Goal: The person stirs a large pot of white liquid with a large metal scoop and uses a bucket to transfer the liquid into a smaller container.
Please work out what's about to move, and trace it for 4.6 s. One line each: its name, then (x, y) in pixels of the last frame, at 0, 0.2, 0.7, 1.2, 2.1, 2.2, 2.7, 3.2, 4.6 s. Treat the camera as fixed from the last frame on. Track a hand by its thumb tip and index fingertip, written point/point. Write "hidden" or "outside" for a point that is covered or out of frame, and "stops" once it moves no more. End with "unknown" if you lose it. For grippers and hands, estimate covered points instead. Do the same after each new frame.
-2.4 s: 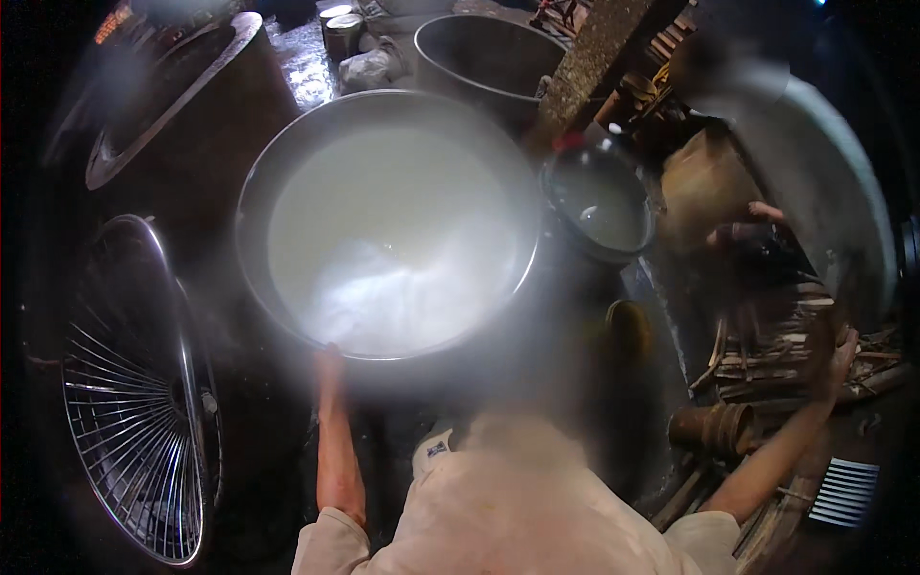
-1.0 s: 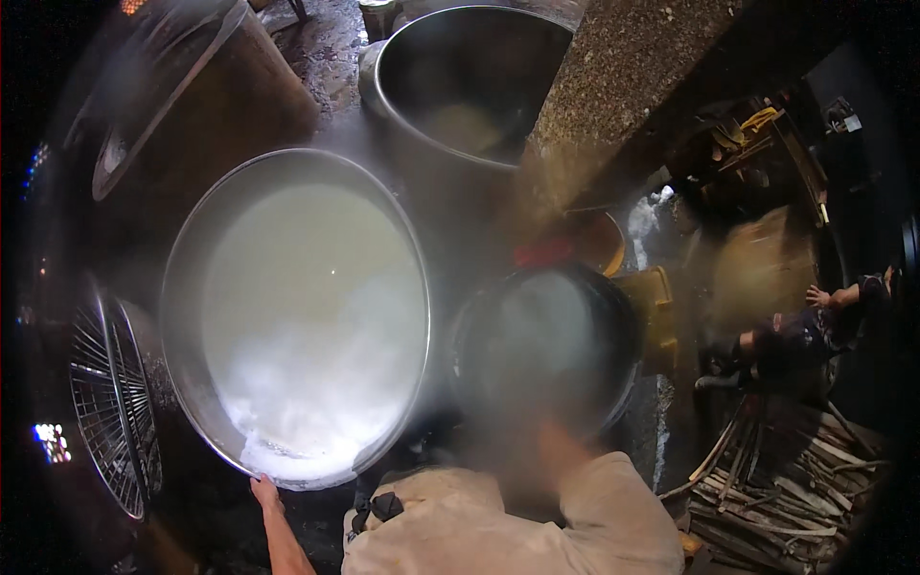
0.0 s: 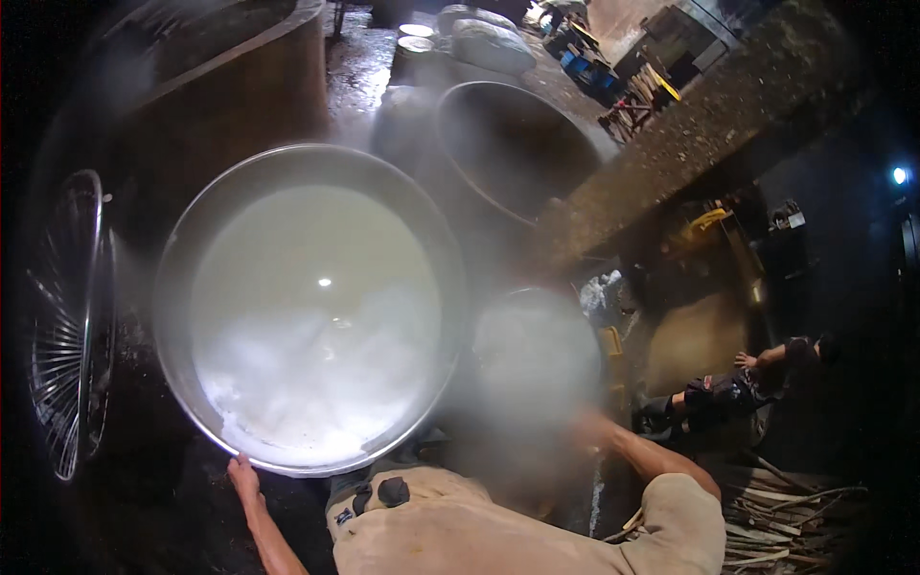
large round metal scoop: (532, 355) (440, 346) (295, 325) (363, 306) (522, 375) (515, 370) (529, 363) (541, 361) (372, 279)
left hand: (241, 452)/(246, 460) (251, 452)/(253, 456) (264, 451)/(257, 454) (261, 450)/(255, 452) (225, 449)/(228, 449) (216, 453)/(219, 453) (225, 448)/(227, 448) (237, 450)/(237, 450) (260, 451)/(253, 450)
right hand: (565, 432)/(568, 432) (484, 429)/(487, 431) (317, 404)/(321, 401) (404, 356)/(412, 355) (536, 415)/(544, 404) (494, 408)/(499, 405) (516, 407)/(515, 409) (563, 431)/(564, 430) (405, 332)/(411, 338)

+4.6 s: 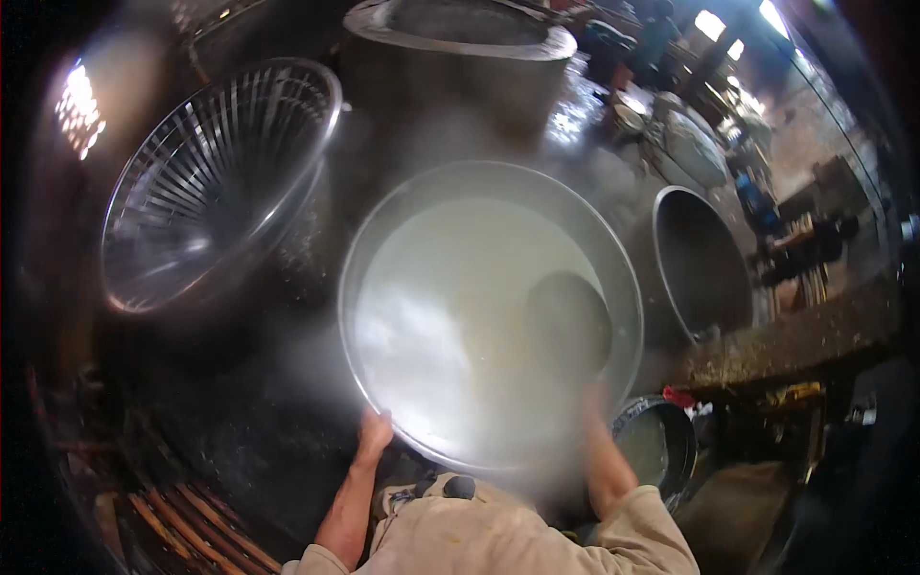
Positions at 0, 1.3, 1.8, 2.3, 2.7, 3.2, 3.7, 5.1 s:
large round metal scoop: (568, 325) (627, 454) (648, 458) (608, 404) (503, 339) (495, 341) (595, 298) (443, 372)
left hand: (386, 413)/(374, 407) (339, 382)/(335, 382) (352, 392)/(348, 393) (380, 406)/(372, 403) (394, 412)/(381, 408) (399, 414)/(388, 414) (391, 400)/(381, 401) (315, 376)/(312, 367)
right hand: (571, 382)/(572, 388) (590, 478)/(589, 477) (631, 510)/(631, 508) (598, 477)/(603, 477) (490, 410)/(491, 409) (493, 404)/(493, 404) (630, 346)/(632, 349) (494, 347)/(495, 346)

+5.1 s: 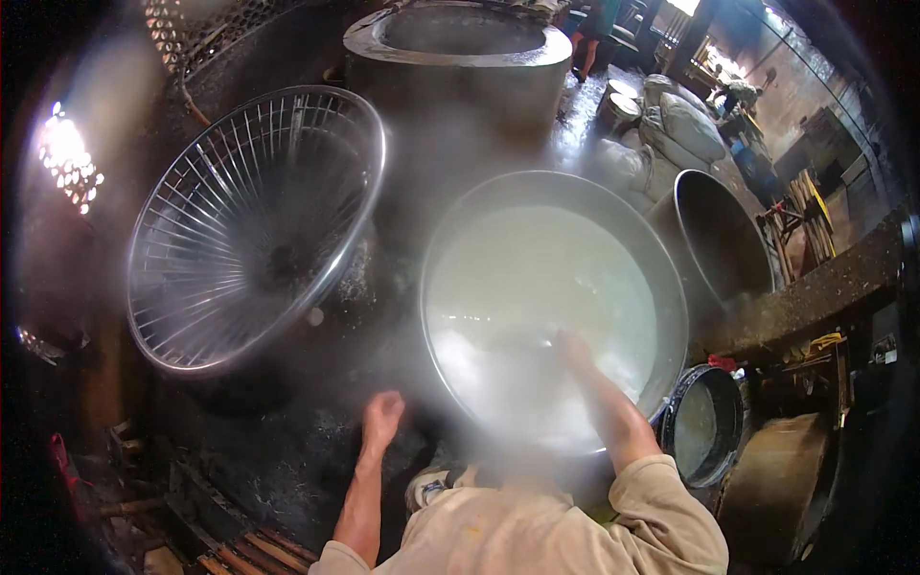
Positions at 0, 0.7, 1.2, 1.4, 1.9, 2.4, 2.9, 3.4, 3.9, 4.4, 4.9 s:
large round metal scoop: (515, 377) (632, 381) (608, 329) (573, 350) (508, 377) (487, 292) (508, 363) (579, 402) (635, 322) (559, 363) (496, 374)
left hand: (401, 404)/(395, 396) (447, 375)/(434, 370) (451, 367)/(428, 362) (442, 372)/(417, 367) (442, 365)/(426, 360) (450, 368)/(439, 367) (445, 364)/(432, 364) (428, 363)/(423, 361) (424, 361)/(413, 357) (432, 363)/(421, 359) (444, 365)/(429, 362)
right hand: (559, 345)/(559, 344) (679, 357)/(675, 354) (640, 333)/(643, 330) (611, 353)/(613, 348) (551, 399)/(556, 387) (542, 302)/(547, 287) (545, 336)/(551, 331) (615, 394)/(618, 388) (675, 332)/(673, 330) (606, 368)/(608, 359) (545, 401)/(550, 384)

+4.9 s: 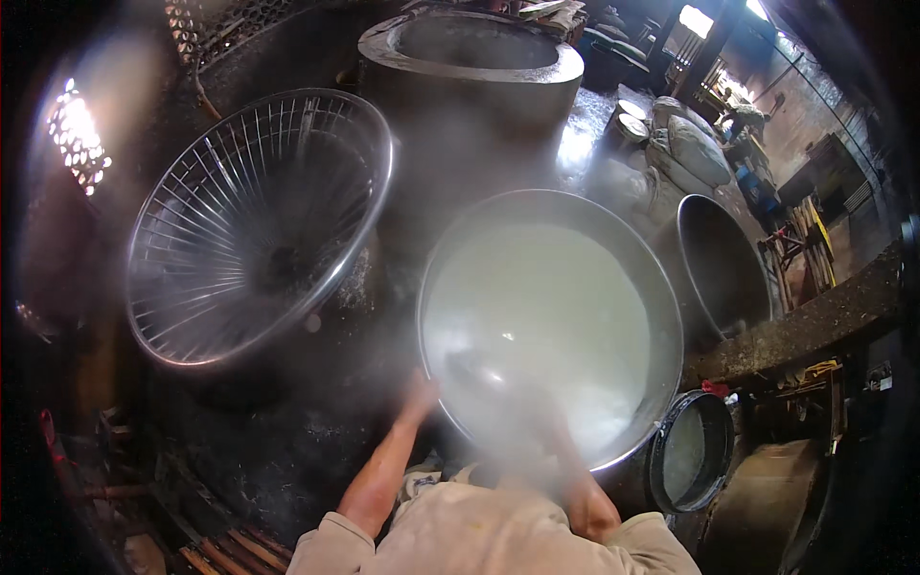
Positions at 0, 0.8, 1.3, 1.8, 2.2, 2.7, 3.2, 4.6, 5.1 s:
large round metal scoop: (489, 391) (487, 364) (545, 423) (630, 371) (589, 362) (515, 390) (491, 358) (616, 413) (584, 366)
right hand: (536, 420)/(541, 404) (530, 347)/(537, 340) (584, 405)/(585, 406) (678, 376)/(679, 361) (628, 374)/(631, 365) (559, 410)/(562, 402) (547, 377)/(551, 360) (666, 417)/(664, 401) (625, 379)/(626, 373)

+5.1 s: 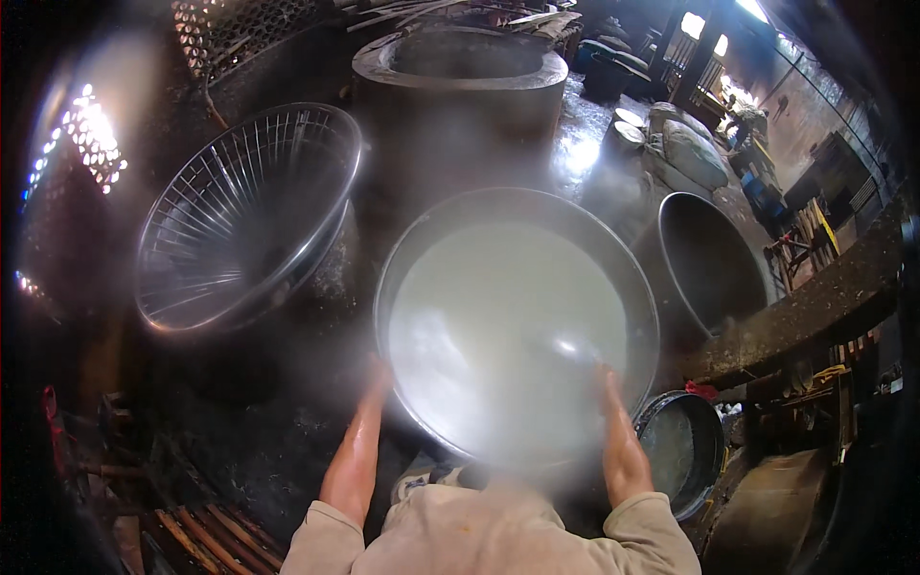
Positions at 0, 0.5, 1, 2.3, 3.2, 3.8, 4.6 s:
large round metal scoop: (553, 362) (464, 385) (438, 329) (573, 423) (502, 390) (440, 360) (488, 397)
left hand: (386, 358)/(376, 355) (385, 359)/(372, 355) (392, 364)/(384, 356) (398, 357)/(386, 352) (392, 361)/(385, 356) (401, 367)/(393, 360) (402, 362)/(396, 363)
right hand: (597, 377)/(598, 370) (507, 407)/(512, 397) (488, 350)/(494, 333) (626, 423)/(625, 413) (545, 396)/(547, 392) (496, 385)/(501, 367) (522, 374)/(530, 373)

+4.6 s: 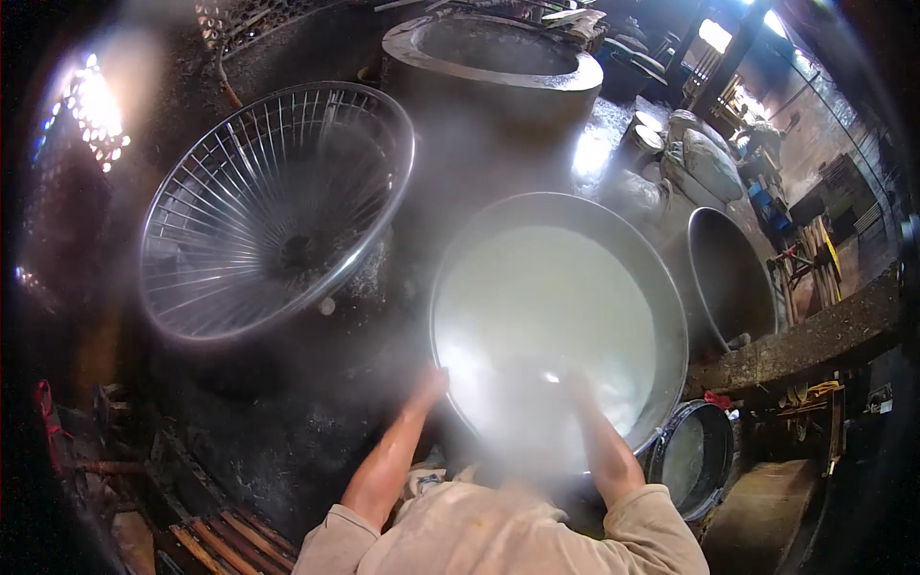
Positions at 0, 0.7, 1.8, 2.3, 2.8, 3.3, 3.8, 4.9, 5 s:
large round metal scoop: (525, 402) (608, 423) (501, 391) (491, 319) (507, 382) (555, 442) (597, 467) (777, 474) (745, 479)
left hand: (445, 369)/(437, 370) (426, 365)/(417, 364) (438, 370)/(427, 367) (446, 376)/(437, 368) (448, 374)/(436, 373) (444, 372)/(428, 372) (469, 413)/(448, 407) (466, 419)/(452, 421) (470, 419)/(462, 422)
right hand: (560, 381)/(565, 379) (662, 426)/(662, 412) (540, 417)/(545, 406) (549, 345)/(554, 324) (550, 364)/(555, 359) (594, 437)/(597, 431) (647, 450)/(645, 438) (746, 533)/(765, 522) (726, 531)/(747, 514)

